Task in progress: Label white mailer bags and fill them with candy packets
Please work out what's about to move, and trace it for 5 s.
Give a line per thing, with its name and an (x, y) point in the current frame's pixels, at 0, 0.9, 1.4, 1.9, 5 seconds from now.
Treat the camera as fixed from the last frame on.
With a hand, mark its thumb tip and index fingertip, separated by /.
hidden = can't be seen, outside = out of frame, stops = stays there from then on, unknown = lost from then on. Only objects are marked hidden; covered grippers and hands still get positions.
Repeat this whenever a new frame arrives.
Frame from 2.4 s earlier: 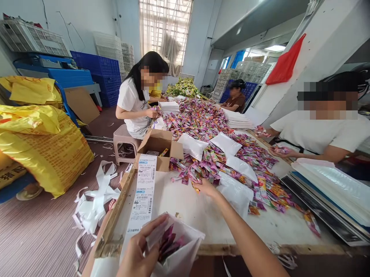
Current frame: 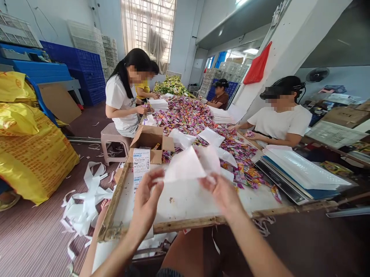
white mailer bag: (190, 168) (177, 209) (173, 212) (172, 206) (156, 189)
strip of shipping labels: (141, 171) (141, 171) (141, 171) (141, 171) (132, 185)
left hand: (165, 181)/(166, 176) (166, 222)/(163, 248) (152, 222)/(150, 235) (156, 224)/(156, 240) (131, 192)/(133, 187)
right hand: (206, 172)/(207, 177) (171, 248)/(172, 255) (223, 265)/(219, 261) (197, 226)/(193, 228) (229, 182)/(230, 188)

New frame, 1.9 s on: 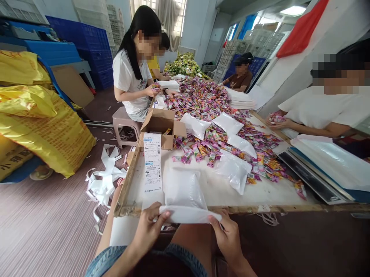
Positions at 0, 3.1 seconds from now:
white mailer bag: (184, 194) (169, 177)
strip of shipping labels: (153, 167) (142, 172)
left hand: (168, 210)/(167, 224) (141, 178)/(144, 172)
right hand: (210, 216)/(205, 217) (247, 173)/(247, 179)

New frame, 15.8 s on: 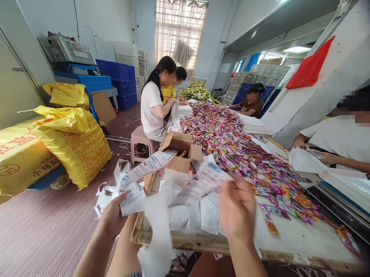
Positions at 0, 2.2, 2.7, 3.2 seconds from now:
white mailer bag: (216, 171) (216, 171) (216, 171) (227, 162)
strip of shipping labels: (134, 192) hidden hidden (158, 198)
shipping label: (202, 182) (173, 206) stops
shipping label: hidden (213, 209) (221, 214) (221, 214)
right hand: (209, 185)/(207, 184) (204, 225)/(207, 198) (219, 205)/(220, 189) (236, 152)/(238, 154)

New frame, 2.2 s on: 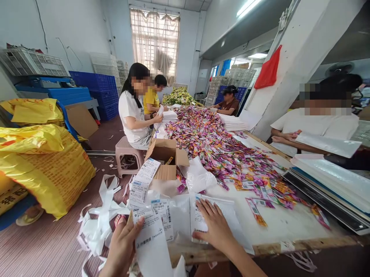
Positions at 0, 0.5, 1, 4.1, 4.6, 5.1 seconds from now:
white mailer bag: (199, 176) (199, 176) (208, 165) (204, 174) (199, 176) (186, 230)
strip of shipping labels: hidden hidden (139, 217) (158, 209) (144, 219) (139, 213)
shipping label: (201, 216) (209, 220) (209, 220) hidden hidden hidden
right hand: (195, 234)/(197, 204) (208, 210)/(208, 193) (216, 153)/(219, 155) unknown

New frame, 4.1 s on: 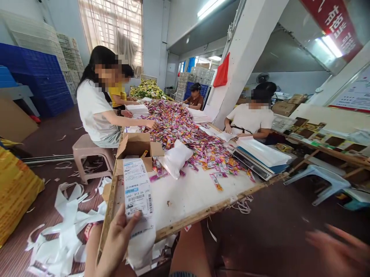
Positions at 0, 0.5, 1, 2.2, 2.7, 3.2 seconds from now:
white mailer bag: (176, 158) (172, 161) (165, 205) (160, 205) stops
strip of shipping labels: (138, 196) (124, 210) (118, 205) (96, 215) (84, 229) (112, 213)
shipping label: hidden hidden hidden (149, 193) (145, 200) (144, 210)
left hand: (141, 209)/(139, 195) (123, 231)/(124, 220) (119, 218)/(116, 207) (90, 219)/(92, 213) (83, 231)/(84, 221) (105, 216)/(98, 226)

